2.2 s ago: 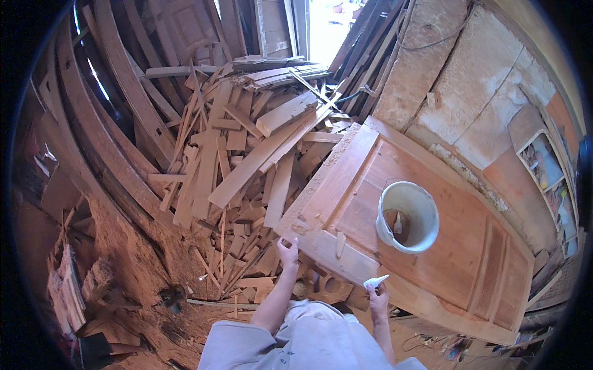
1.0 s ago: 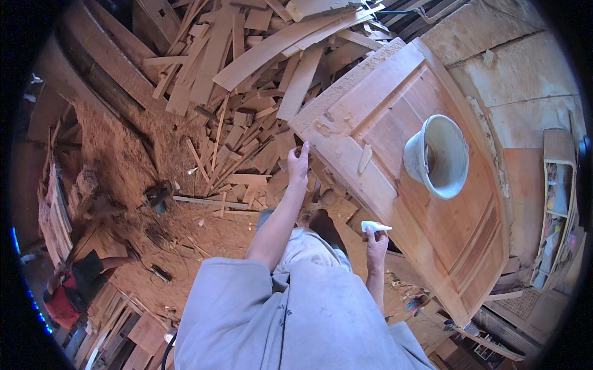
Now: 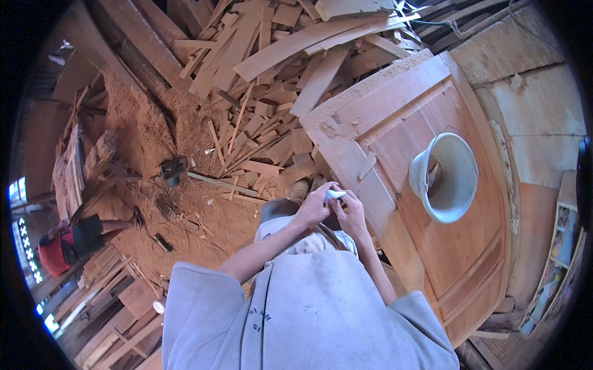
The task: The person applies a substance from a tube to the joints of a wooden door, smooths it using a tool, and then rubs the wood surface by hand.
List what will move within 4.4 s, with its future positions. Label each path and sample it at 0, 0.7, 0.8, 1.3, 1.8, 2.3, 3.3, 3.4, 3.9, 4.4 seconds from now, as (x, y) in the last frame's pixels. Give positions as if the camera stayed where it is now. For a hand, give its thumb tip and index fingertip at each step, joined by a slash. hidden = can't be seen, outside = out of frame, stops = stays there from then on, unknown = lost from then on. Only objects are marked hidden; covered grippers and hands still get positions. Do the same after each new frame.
white glue bottle: (334, 195) (296, 159) (299, 154) (309, 154) (316, 151) (316, 151) (309, 156) (309, 155) (310, 152) (303, 157)
small white bottle cap: (342, 194) (290, 152) (292, 148) (306, 148) (318, 144) (318, 144) (309, 149) (308, 148) (306, 142) (301, 147)
paneled wooden door: (434, 190) (434, 190) (434, 190) (422, 176) (422, 167) (421, 166) (416, 173) (416, 173) (416, 175) (411, 175)
left hand: (332, 204)/(336, 184) (303, 149)/(305, 153) (307, 144)/(310, 150) (315, 144)/(313, 143) (321, 143)/(317, 143) (321, 143)/(317, 144) (315, 149)/(312, 151) (314, 149)/(312, 151) (317, 147)/(316, 154) (309, 153)/(309, 164)
right hand: (331, 202)/(333, 188) (361, 229)/(353, 232) (374, 234)/(363, 233) (396, 242)/(379, 239) (398, 237)/(386, 234) (398, 238)/(386, 233) (392, 240)/(382, 234) (391, 241)/(381, 235) (395, 240)/(385, 236) (390, 243)/(379, 238)

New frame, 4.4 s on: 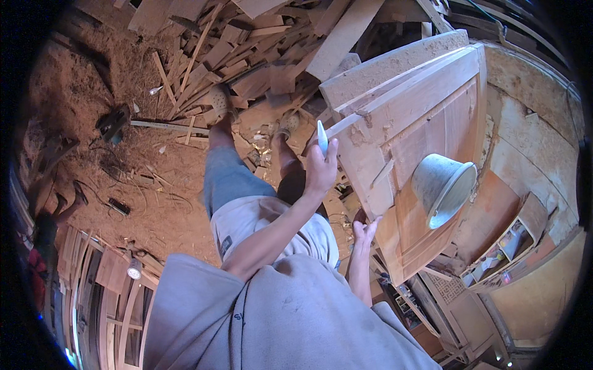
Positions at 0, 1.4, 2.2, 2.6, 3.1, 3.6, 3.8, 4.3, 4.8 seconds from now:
white glue bottle: (322, 141) (302, 180) (317, 185) (300, 171) (324, 134) (377, 113) (375, 109) (368, 105) (370, 108)
small white bottle cap: (320, 126) (295, 163) (310, 170) (283, 155) (245, 114) (249, 109) (251, 107) (253, 104) (253, 111)
paneled wooden door: (426, 174) (417, 160) stops
left hand: (335, 140)/(328, 149) (307, 183)/(311, 168) (304, 167)/(309, 159) (277, 150)/(289, 148) (245, 104)/(241, 94) (259, 83)/(252, 75) (266, 81)/(259, 72) (253, 97)/(248, 87) (249, 105)/(246, 98)
right hand: (382, 214)/(371, 206) (322, 202)/(324, 183) (313, 191)/(313, 177) (298, 179)/(301, 160) (321, 145)/(325, 132) (374, 118)/(373, 112) (374, 110)/(374, 109) (365, 108)/(373, 103) (367, 111)/(373, 108)

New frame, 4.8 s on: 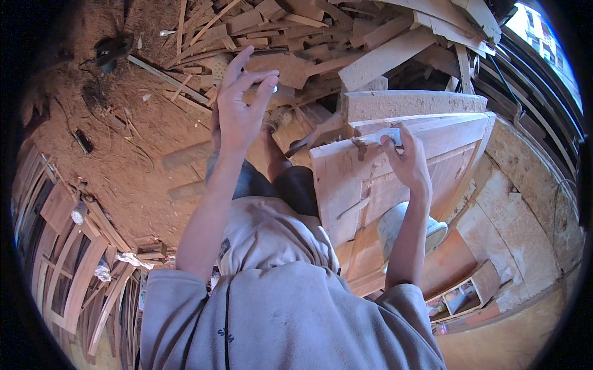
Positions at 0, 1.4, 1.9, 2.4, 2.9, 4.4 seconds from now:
white glue bottle: (388, 137) (389, 138) (387, 137) (388, 137) (395, 137) (344, 149)
small white bottle cap: (274, 89) (253, 78) (250, 79) (248, 79) (246, 78) (326, 102)
left hand: (273, 81)/(273, 72) (249, 70)/(250, 62) (249, 70)/(248, 64) (245, 70)/(244, 67) (244, 70)/(243, 63) (303, 88)/(315, 80)
right hand: (385, 138)/(391, 137) (384, 138)/(390, 138) (382, 137)/(386, 136) (381, 137)/(385, 135) (390, 136)/(388, 134) (355, 169)/(353, 152)

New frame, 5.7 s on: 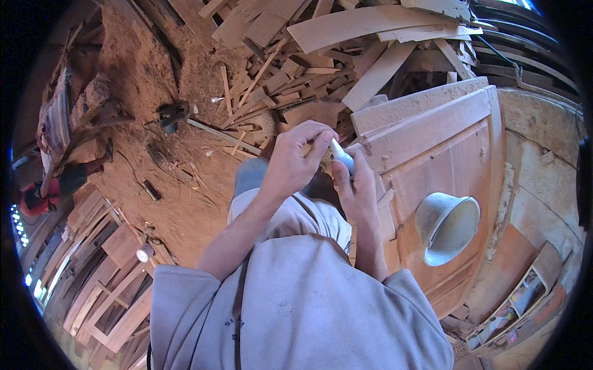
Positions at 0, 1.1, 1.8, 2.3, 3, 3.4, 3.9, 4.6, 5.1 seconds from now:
white glue bottle: (343, 161) hidden (435, 214) (435, 214) (435, 214) (435, 214) (435, 214) (435, 214) hidden
white plastic bucket: (448, 228) (448, 228) (448, 228) (448, 228) (448, 228) (448, 228) (448, 228) (449, 220) (450, 288)
left hand: (329, 135)/(333, 137) (357, 159)/(351, 163) (421, 232)/(437, 215) (422, 289)/(438, 281) (393, 275)/(396, 267) (365, 261)/(363, 253) (360, 262)/(359, 254) (351, 270)/(354, 268) (299, 240)/(302, 241)
right hand: (334, 163)/(338, 157) (457, 262)/(455, 257) (455, 308)/(463, 258) (438, 322)/(448, 254) (337, 291)/(416, 256) (318, 269)/(379, 251) (331, 278)/(374, 258) (438, 239)/(428, 228) (429, 297)/(431, 290)

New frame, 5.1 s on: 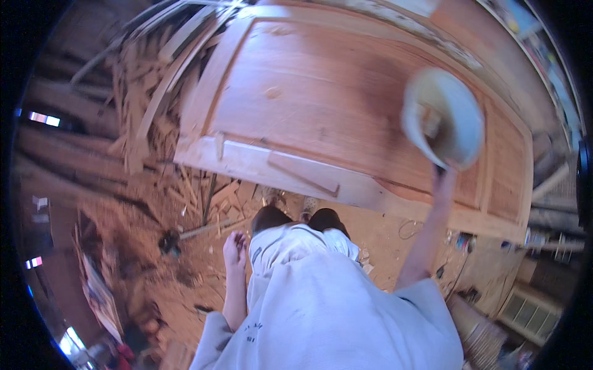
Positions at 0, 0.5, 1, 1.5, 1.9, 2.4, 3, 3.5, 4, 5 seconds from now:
white plastic bucket: (443, 118) (482, 163) stops
long flat wooden strip: (303, 174) (303, 174) (303, 174) (303, 170) (302, 168) (302, 164) (211, 109) (198, 138) (180, 161) (186, 160)
left hand: (231, 234)/(236, 233) (243, 225)/(249, 226) (230, 211)/(235, 211) (196, 189)/(200, 187) (209, 196)/(214, 194) (185, 189)/(187, 189) (213, 228)/(215, 228) (218, 225)/(221, 225) (197, 179)/(190, 176) (189, 172)/(189, 163)
right hand: (444, 158)/(440, 151) (485, 178)/(484, 172) (451, 149)/(442, 148) (274, 119)/(281, 118) (271, 152)/(279, 140) (307, 176)/(308, 161) (216, 108)/(217, 103) (200, 152)/(197, 144) (178, 164)/(180, 159) (255, 131)/(259, 126)

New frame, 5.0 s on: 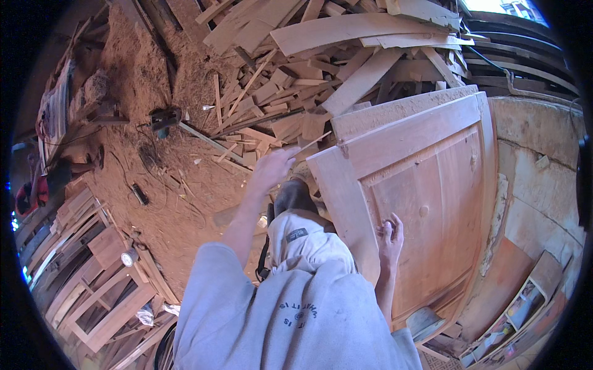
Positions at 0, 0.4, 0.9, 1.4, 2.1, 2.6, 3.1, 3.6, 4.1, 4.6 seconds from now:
long flat wooden strip: (304, 148) (301, 146) (298, 137) (311, 152) (311, 149) (290, 152) (365, 225) (396, 243) (392, 242) (379, 258)
left hand: (293, 163)/(300, 149) (289, 157)/(293, 148) (283, 153)/(287, 142) (293, 161)/(296, 151) (289, 157)/(292, 152) (279, 160)/(278, 156) (357, 247)/(369, 225) (343, 167)/(336, 142) (337, 160)/(331, 140) (358, 153)/(348, 152)
right hand: (388, 224)/(391, 215) (392, 224)/(395, 216) (392, 222)/(396, 214) (386, 222)/(391, 213) (385, 222)/(391, 213) (384, 221)/(391, 211) (380, 219)/(373, 212) (398, 233)/(390, 232) (394, 232)/(386, 230) (376, 261)/(373, 258)

